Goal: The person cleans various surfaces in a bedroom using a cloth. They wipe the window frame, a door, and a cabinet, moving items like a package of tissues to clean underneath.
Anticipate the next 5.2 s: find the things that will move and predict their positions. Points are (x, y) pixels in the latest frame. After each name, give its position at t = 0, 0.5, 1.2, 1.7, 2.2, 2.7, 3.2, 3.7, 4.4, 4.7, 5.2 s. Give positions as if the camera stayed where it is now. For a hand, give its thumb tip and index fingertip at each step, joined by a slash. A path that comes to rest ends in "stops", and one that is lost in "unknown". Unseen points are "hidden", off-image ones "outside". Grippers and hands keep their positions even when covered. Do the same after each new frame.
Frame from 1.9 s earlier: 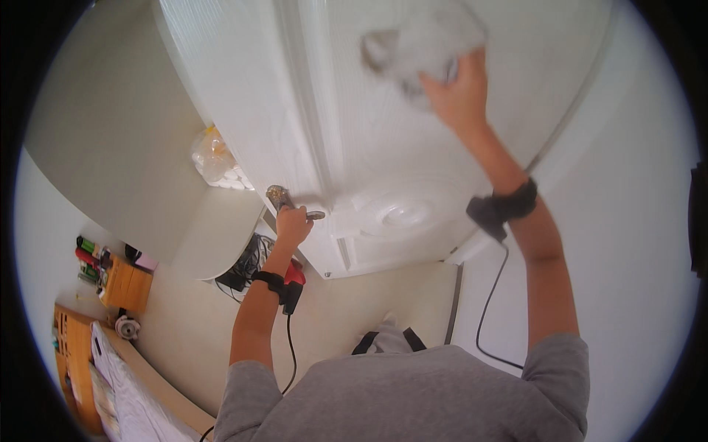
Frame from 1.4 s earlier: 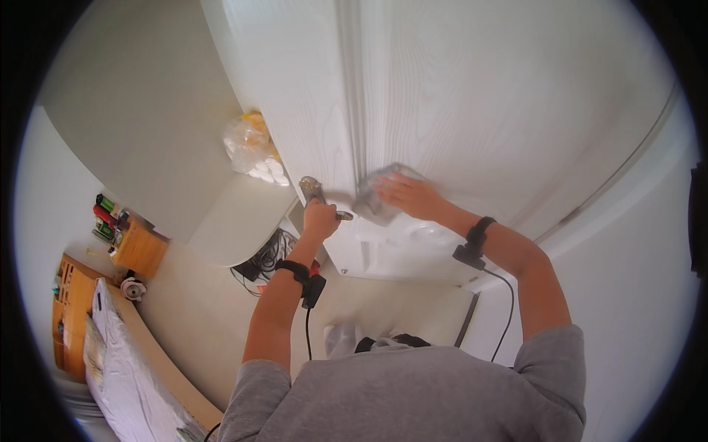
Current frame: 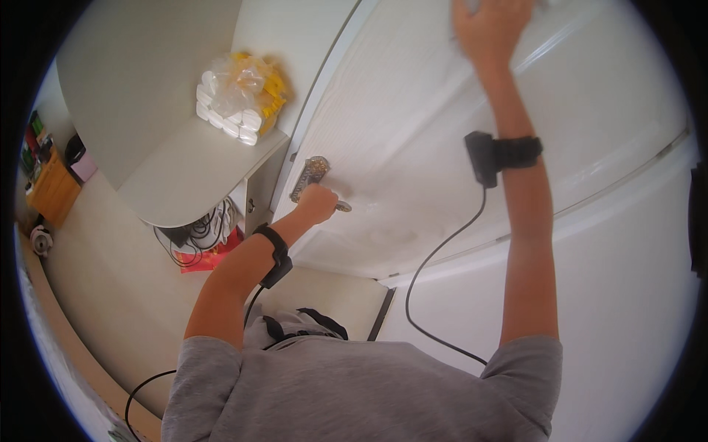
light grey cloth: (476, 13) (368, 131) (535, 192) (483, 206) (429, 229) (357, 210) (350, 223) (383, 238) (371, 229) (361, 232) (413, 184)
white panelled door: (454, 155) (458, 165) (400, 163) (385, 173) (385, 183) (385, 182) (400, 175) (403, 182) (408, 184) (416, 179) (446, 178)
left hand: (331, 209)/(324, 206) (324, 205)/(317, 201) (287, 194)/(288, 190) (280, 196)/(283, 190) (286, 204)/(288, 196) (308, 210)/(306, 209) (322, 220)/(319, 221) (314, 222)/(313, 221) (306, 224)/(306, 225) (310, 228)/(310, 227) (332, 223)/(327, 222)
right hand: (460, 1)/outside (387, 146)/(363, 137) (534, 204)/(543, 193) (481, 214)/(487, 207) (428, 237)/(437, 222) (359, 220)/(354, 211) (358, 236)/(350, 229) (389, 247)/(381, 243) (386, 239)/(383, 226) (366, 240)/(360, 231) (416, 205)/(421, 186)

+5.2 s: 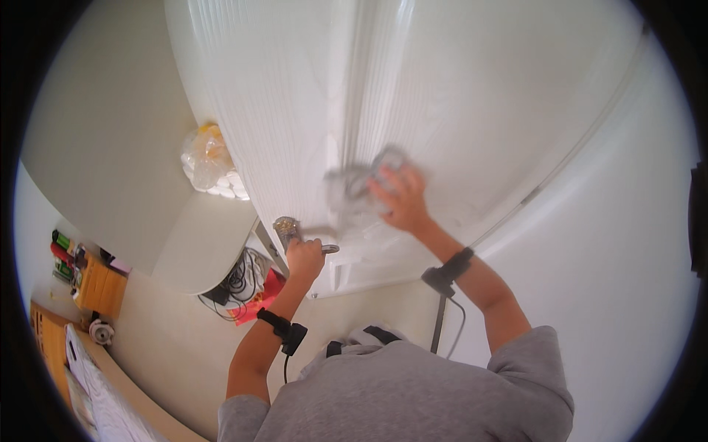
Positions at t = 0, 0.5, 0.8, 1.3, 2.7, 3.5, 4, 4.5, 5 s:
light grey cloth: (365, 186) (508, 43) (407, 187) (618, 69) (575, 186) (481, 237) (415, 243) (349, 258) (375, 257)
white panelled door: (420, 160) (434, 146) (434, 164) (415, 137) (383, 163) (381, 197) (392, 204) (402, 209) (387, 206)
left hand: (322, 252)/(316, 253) (325, 244)/(319, 245) (319, 242)/(313, 242) (300, 248)/(294, 249) (291, 241)/(272, 241) (301, 245)/(284, 248) (323, 246)/(308, 251) (334, 251)/(319, 254) (314, 250)/(304, 251)
right hand: (383, 205)/(369, 184) (523, 74)/(528, 37) (417, 200)/(397, 192) (627, 81)/(641, 63) (579, 192)/(589, 182) (478, 242)/(490, 240) (418, 241)/(413, 245) (344, 253)/(335, 252) (376, 241)/(370, 244)

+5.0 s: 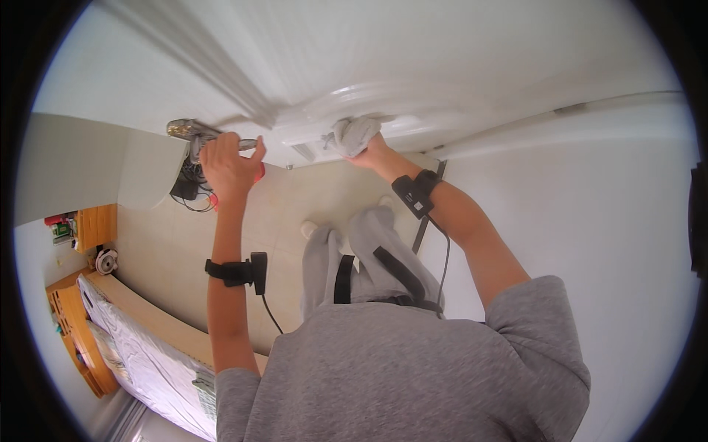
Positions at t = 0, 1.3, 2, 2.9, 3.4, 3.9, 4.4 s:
light grey cloth: (354, 135) (412, 126) (385, 106) (322, 112) (336, 117) (321, 133) (332, 165)
white panelled door: (371, 66) (363, 38) (381, 35) (357, 91) (334, 134) (322, 148) (338, 160)
left hand: (255, 138)/(239, 144) (261, 135)/(239, 144) (197, 157)/(204, 149) (233, 131)/(238, 121) (273, 147)/(261, 132) (285, 149)/(280, 137) (271, 143)/(276, 130)
right hand: (357, 112)/(348, 116) (416, 116)/(407, 118) (374, 114)/(386, 88) (326, 122)/(310, 123) (337, 118)/(323, 115) (324, 139)/(311, 139) (334, 171)/(327, 170)

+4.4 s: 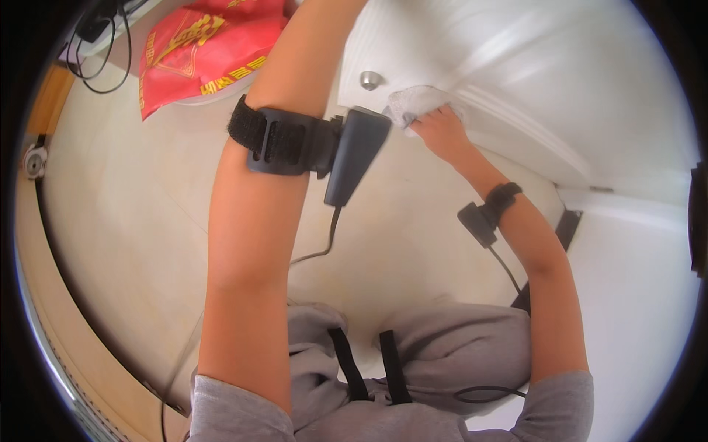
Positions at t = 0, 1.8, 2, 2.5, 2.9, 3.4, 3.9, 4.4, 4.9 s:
light grey cloth: (420, 107) (549, 158) (570, 176) (464, 128) hidden (583, 115) (617, 132) (628, 170) (508, 93)
white panelled door: (542, 72) (526, 90) (541, 85) (554, 89) (607, 77) (635, 82) (596, 65) (562, 75) (534, 73)
right hand: (417, 122)/(403, 114) (547, 170)/(549, 162) (571, 182)/(579, 179) (471, 132)/(483, 116) unknown

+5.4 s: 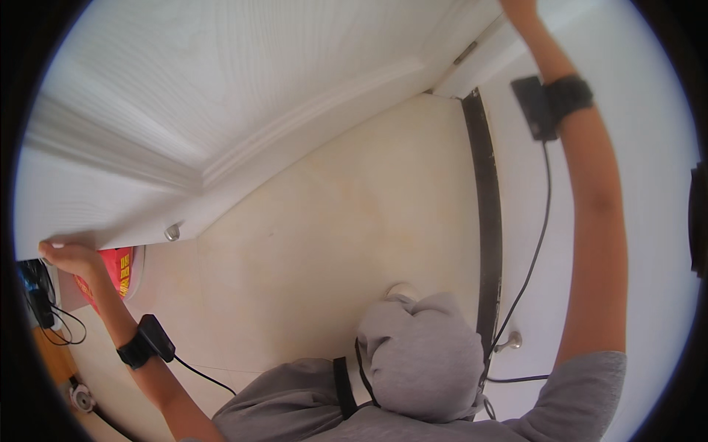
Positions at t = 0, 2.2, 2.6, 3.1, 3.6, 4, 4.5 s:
light grey cloth: hidden (270, 187) (199, 218) (187, 227) (191, 211) (184, 231) (141, 168)
white panelled door: (232, 61) (238, 120) (212, 95) (190, 115) (218, 100) (204, 95) (204, 10)
left hand: (45, 244)/(48, 220) (70, 231)/(80, 216) (93, 206)/(109, 204) (91, 197)/(104, 189) (99, 198)/(111, 190) (101, 201)/(113, 193) (98, 209)/(106, 195)
right hand: outside (266, 188)/(261, 188) (190, 202)/(185, 215) (178, 225)/(178, 224) (175, 202)/(174, 208) (169, 222)/(170, 230) (125, 159)/(122, 135)

